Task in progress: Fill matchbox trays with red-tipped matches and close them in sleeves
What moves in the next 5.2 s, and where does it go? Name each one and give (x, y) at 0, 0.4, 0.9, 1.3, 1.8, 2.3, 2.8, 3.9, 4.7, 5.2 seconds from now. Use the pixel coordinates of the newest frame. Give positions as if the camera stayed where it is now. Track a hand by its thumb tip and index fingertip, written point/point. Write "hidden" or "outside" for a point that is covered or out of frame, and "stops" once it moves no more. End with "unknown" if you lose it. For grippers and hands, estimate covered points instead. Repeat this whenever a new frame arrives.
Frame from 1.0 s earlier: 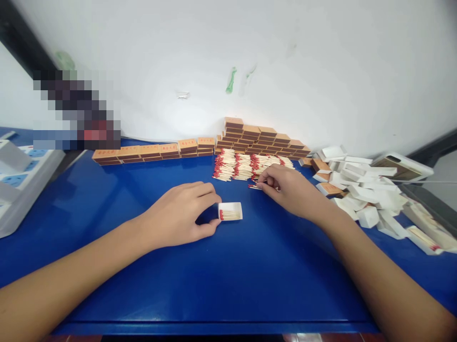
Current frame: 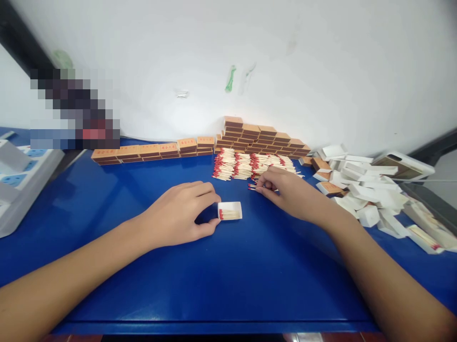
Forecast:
white matchbox tray: (230, 211) (231, 211) (231, 211) (233, 210) (232, 210) (231, 208) stops
small bunch of red-tipped matches: (256, 188) (256, 187) (255, 188) (256, 187) (254, 187) (253, 187) (243, 189) (228, 206) hidden hidden
left hand: (217, 215)/(219, 207) (218, 216)/(220, 207) (217, 215)/(221, 207) (218, 215)/(223, 206) (217, 215)/(223, 206) (216, 212)/(222, 202) (216, 208)/(218, 198) (218, 210)/(219, 200) stops
right hand: (260, 188)/(261, 193) (257, 187)/(264, 191) (259, 186)/(263, 190) (259, 186)/(261, 189) (257, 186)/(260, 190) (258, 185)/(260, 189) (250, 188)/(250, 191) (233, 204)/(234, 207) (262, 183)/(263, 185) (259, 180)/(259, 186)

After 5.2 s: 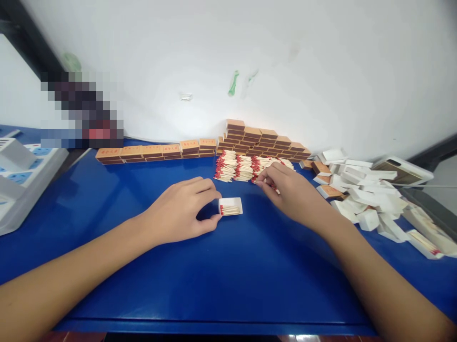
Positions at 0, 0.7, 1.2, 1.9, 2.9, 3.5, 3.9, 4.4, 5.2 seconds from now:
red-tipped match: (258, 182) (229, 208) hidden hidden hidden hidden hidden hidden hidden
red-tipped match: hidden hidden hidden (241, 181) (230, 197) (226, 194) (220, 185) (222, 185) (223, 200)
right hand: (260, 182)/(261, 188) (233, 205)/(233, 209) (243, 195)/(241, 200) (244, 181)/(242, 182) (233, 203)/(236, 208) (227, 193)/(231, 195) (223, 183)/(225, 185) (224, 184)/(227, 188) (228, 199)/(231, 203)

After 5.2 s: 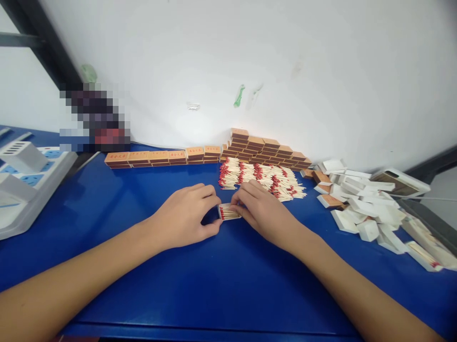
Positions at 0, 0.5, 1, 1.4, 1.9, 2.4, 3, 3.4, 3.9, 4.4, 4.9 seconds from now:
red-tipped match: hidden (231, 191) (234, 193) (227, 206) hidden hidden hidden hidden hidden hidden hidden
red-tipped match: hidden hidden hidden hidden hidden (235, 186) (236, 189) (238, 190) (231, 206) (228, 213) (231, 210)
right hand: (233, 205)/(236, 210) (233, 190)/(235, 193) (237, 191)/(240, 195) (230, 202)/(230, 209) (235, 184)/(234, 186) (236, 187)/(237, 191) (239, 188)/(240, 193) (241, 190)/(242, 195) (237, 208)/(238, 208) (228, 215)/(231, 220) (236, 210)/(236, 213)

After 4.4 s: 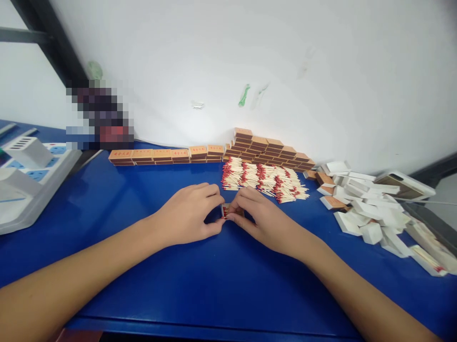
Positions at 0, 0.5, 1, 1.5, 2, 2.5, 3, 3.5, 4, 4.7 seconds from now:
red-tipped match: hidden hidden hidden hidden (247, 193) (247, 193) (236, 205) hidden hidden hidden
right hand: (230, 215)/(233, 220) (238, 209)/(238, 212) (241, 206)/(240, 210) (255, 196)/(257, 199) (248, 191)/(251, 194) (250, 192)/(252, 195) (243, 203)/(245, 206) (249, 198)/(249, 201) (256, 190)/(254, 191) (255, 195)/(255, 199)

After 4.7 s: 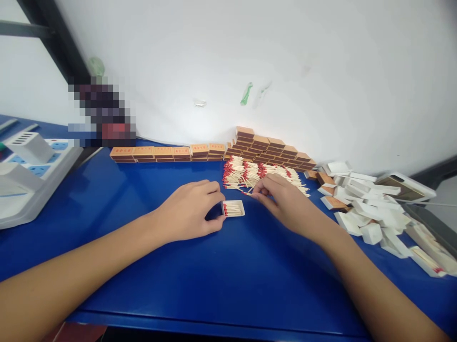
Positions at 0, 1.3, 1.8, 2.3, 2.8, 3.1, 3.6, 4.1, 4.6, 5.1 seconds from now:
red-tipped match: hidden hidden (237, 190) (238, 190) (232, 205) hidden hidden hidden hidden hidden
right hand: (255, 194)/(256, 197) (253, 191)/(254, 196) (237, 189)/(239, 192) (242, 189)/(243, 193) (235, 206)/(236, 209) (249, 191)/(247, 195) (255, 189)/(255, 193) (252, 188)/(255, 194) (255, 189)/(254, 192) (250, 194)/(250, 198)

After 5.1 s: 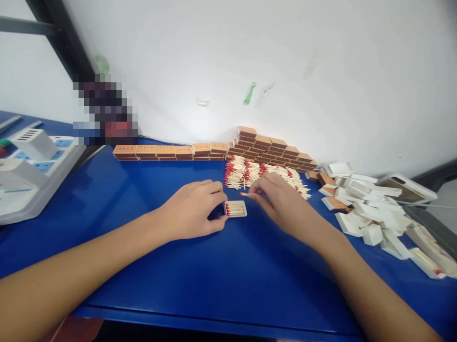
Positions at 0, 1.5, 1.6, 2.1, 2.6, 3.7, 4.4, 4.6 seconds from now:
red-tipped match: hidden (244, 184) (244, 185) (245, 184) (236, 207) hidden hidden hidden
right hand: (251, 193)/(251, 197) (246, 184)/(250, 191) (246, 184)/(251, 191) (249, 185)/(252, 190) (242, 207)/(244, 211) (246, 194)/(248, 198) (240, 188)/(240, 189) (242, 187)/(242, 190)

